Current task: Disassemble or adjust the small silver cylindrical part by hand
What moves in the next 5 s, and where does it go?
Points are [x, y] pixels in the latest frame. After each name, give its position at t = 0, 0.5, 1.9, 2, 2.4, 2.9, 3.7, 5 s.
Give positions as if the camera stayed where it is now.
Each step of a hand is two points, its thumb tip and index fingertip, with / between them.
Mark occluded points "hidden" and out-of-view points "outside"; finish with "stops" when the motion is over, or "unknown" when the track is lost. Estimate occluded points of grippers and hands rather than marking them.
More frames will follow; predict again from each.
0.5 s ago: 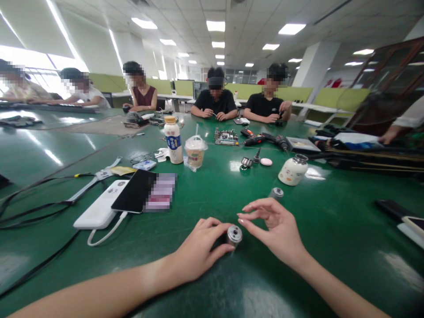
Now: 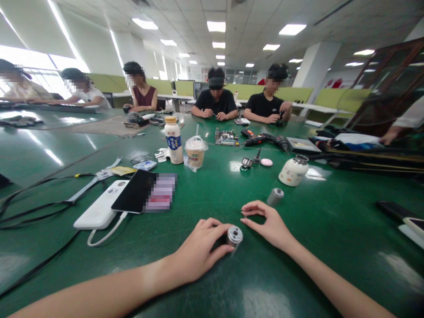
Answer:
tiny metal nut: [242, 216] [235, 230] [234, 233] [232, 234] [234, 231] [241, 217] [235, 232] [236, 233]
right hand: [242, 219]/[243, 210] [236, 232]/[238, 220] [237, 235]/[234, 232] [236, 237]/[232, 231] [234, 233]/[235, 231] [241, 217]/[242, 210] [235, 233]/[237, 229] [234, 233]/[233, 226]

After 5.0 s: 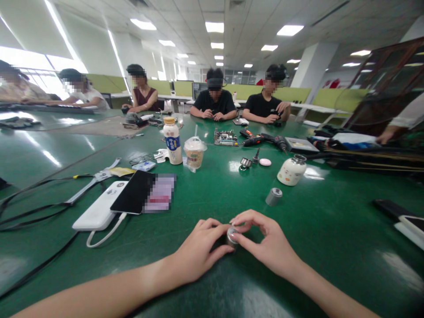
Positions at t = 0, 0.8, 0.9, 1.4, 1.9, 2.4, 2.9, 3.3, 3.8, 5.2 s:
tiny metal nut: [235, 232] [232, 229] [236, 217] [240, 217] [234, 229] stops
right hand: [233, 233]/[232, 226] [236, 229]/[238, 228] [240, 220]/[244, 215] [240, 218]/[240, 211] [236, 231]/[234, 231] [234, 236]/[231, 232] [234, 234]/[233, 232] [236, 230]/[235, 232] [235, 232]/[236, 233] [235, 232]/[234, 230]

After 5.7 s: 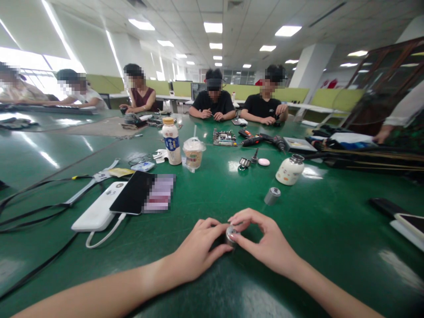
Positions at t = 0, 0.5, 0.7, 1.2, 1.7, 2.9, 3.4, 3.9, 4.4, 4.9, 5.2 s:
tiny metal nut: [234, 231] [230, 232] [232, 230] [239, 215] [233, 228] hidden hidden [217, 212] [217, 217] [230, 226] [230, 227]
left hand: [229, 248]/[234, 233] [230, 248]/[235, 233] [230, 248]/[234, 235] [229, 248]/[235, 232] [230, 248]/[235, 233] [230, 248]/[235, 224] [225, 246]/[239, 232] [212, 226]/[225, 211] [213, 221]/[221, 212] [227, 228]/[225, 221] [227, 228]/[224, 218]
right hand: [234, 233]/[231, 225] [232, 236]/[229, 233] [232, 232]/[232, 231] [239, 215]/[240, 209] [234, 228]/[238, 223] [227, 244]/[225, 223] [226, 245]/[224, 232] stops

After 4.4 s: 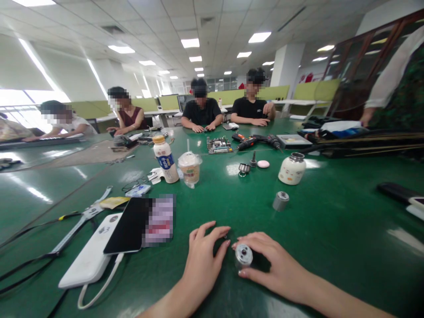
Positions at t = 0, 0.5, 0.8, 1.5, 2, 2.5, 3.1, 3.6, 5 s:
tiny metal nut: [227, 237] [245, 250] [245, 252] [244, 253] [245, 252] [245, 251] [224, 235] [241, 258] [244, 253]
left hand: [224, 242]/[230, 231] [241, 254]/[238, 247] [242, 253]/[236, 244] [244, 258]/[244, 244] [242, 251]/[240, 248] [243, 252]/[236, 237] [227, 238]/[225, 231] [245, 260]/[239, 259] [243, 251]/[236, 247]

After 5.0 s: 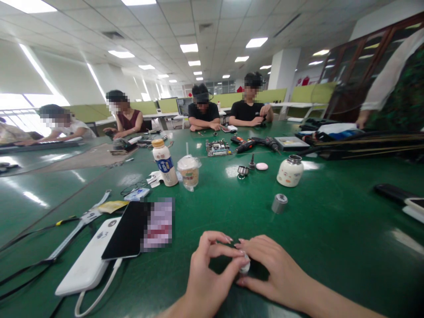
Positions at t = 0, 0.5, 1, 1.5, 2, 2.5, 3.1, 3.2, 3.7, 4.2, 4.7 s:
tiny metal nut: [243, 256] [226, 242] [236, 245] [242, 259] [241, 260] [241, 260] [233, 242] [228, 238] [234, 246] [242, 260] [241, 261]
left hand: [242, 255]/[235, 251] [228, 245]/[225, 231] [231, 246]/[223, 241] [238, 261]/[239, 254] [226, 256]/[226, 290] [227, 259]/[231, 261] [226, 244]/[224, 240] [226, 242]/[224, 236] [228, 248]/[223, 246] [236, 264]/[241, 254] [238, 267]/[238, 252]

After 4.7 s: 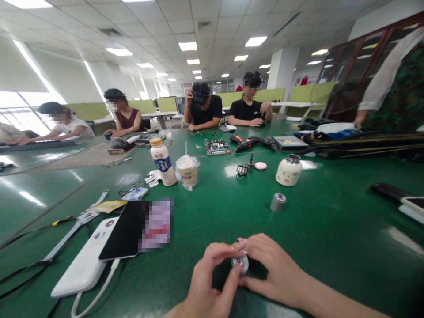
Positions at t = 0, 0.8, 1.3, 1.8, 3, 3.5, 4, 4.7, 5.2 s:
tiny metal nut: [239, 261] [241, 256] [239, 257] [222, 242] [241, 258] [240, 258] [239, 257] [227, 239] [238, 259]
left hand: [237, 267]/[237, 252] [240, 258]/[234, 245] [245, 260]/[234, 249] [228, 246]/[226, 234] [240, 260]/[238, 248] [239, 261]/[239, 246] [239, 258]/[232, 245] [225, 242]/[223, 233] [235, 260]/[235, 259]

